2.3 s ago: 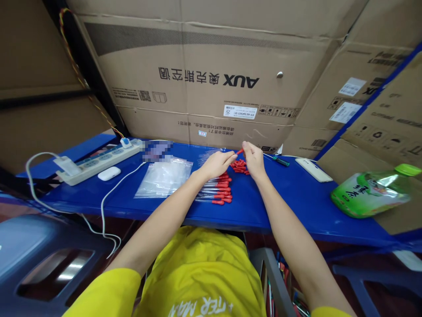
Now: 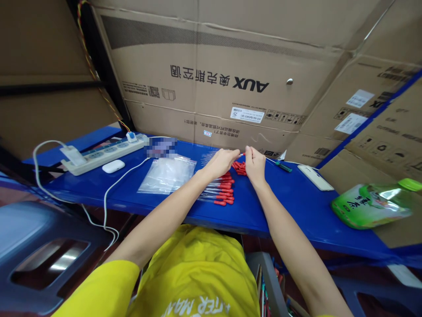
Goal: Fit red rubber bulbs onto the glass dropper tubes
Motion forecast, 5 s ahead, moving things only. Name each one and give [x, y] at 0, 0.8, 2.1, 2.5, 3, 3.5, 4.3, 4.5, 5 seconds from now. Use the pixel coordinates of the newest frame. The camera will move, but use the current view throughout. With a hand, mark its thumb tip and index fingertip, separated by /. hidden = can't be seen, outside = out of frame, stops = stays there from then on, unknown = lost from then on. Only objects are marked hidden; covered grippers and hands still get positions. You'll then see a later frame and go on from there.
red rubber bulb: [243, 154] [246, 154] [246, 153] [243, 154] [242, 155] [243, 154] [223, 172] stops
clear glass dropper tube: hidden [238, 159] [237, 157] hidden hidden hidden [210, 171] stops
left hand: [240, 156]/[235, 163] [243, 157]/[241, 166] [242, 158]/[240, 162] [240, 157]/[235, 162] [241, 159]/[236, 163] [239, 157]/[235, 162] [215, 134]/[215, 132] [212, 134]/[217, 148] [210, 133]/[214, 134]
right hand: [247, 147]/[249, 160] [251, 146]/[251, 158] [254, 144]/[253, 159] [248, 147]/[249, 159] [246, 148]/[248, 160] [246, 148]/[246, 158] [222, 171]/[222, 171] [226, 162]/[225, 164] [232, 157]/[229, 154]

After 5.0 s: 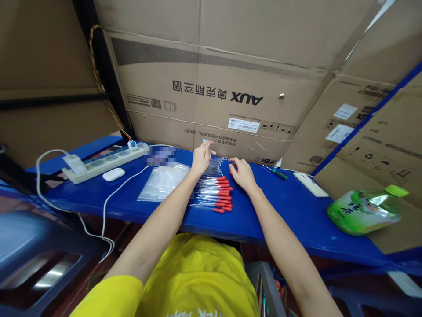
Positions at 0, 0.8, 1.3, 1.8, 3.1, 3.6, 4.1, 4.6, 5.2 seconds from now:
red rubber bulb: hidden hidden hidden hidden [250, 177] [237, 157] stops
left hand: [209, 143]/[213, 143] [199, 140]/[205, 159] [203, 146]/[206, 155] [220, 155]/[222, 150] [227, 157]/[227, 160] [229, 159]/[229, 162] [232, 160]/[232, 163] stops
right hand: [231, 165]/[228, 162] [226, 159]/[220, 157] [231, 163]/[227, 161] [236, 164]/[233, 163] [249, 179]/[249, 178] [237, 161]/[236, 159] stops

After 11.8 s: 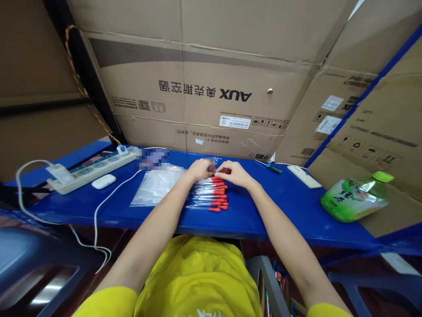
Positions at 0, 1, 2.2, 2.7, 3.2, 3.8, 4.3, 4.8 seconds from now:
red rubber bulb: hidden hidden hidden hidden hidden hidden [242, 177] [243, 163]
clear glass dropper tube: hidden hidden hidden hidden [205, 162] [210, 160] [215, 158] [218, 158]
left hand: [213, 174]/[214, 173] [213, 167]/[213, 169] [212, 166]/[213, 164] [209, 171]/[210, 165] [204, 163]/[202, 161] [213, 161]/[212, 163] [216, 160]/[216, 162] [219, 159]/[220, 164]
right hand: [215, 175]/[216, 176] [218, 174]/[221, 176] [220, 168]/[216, 172] [219, 169]/[216, 173] [218, 169]/[216, 173] [228, 164]/[224, 164] [241, 178]/[242, 176] [245, 168]/[241, 165]

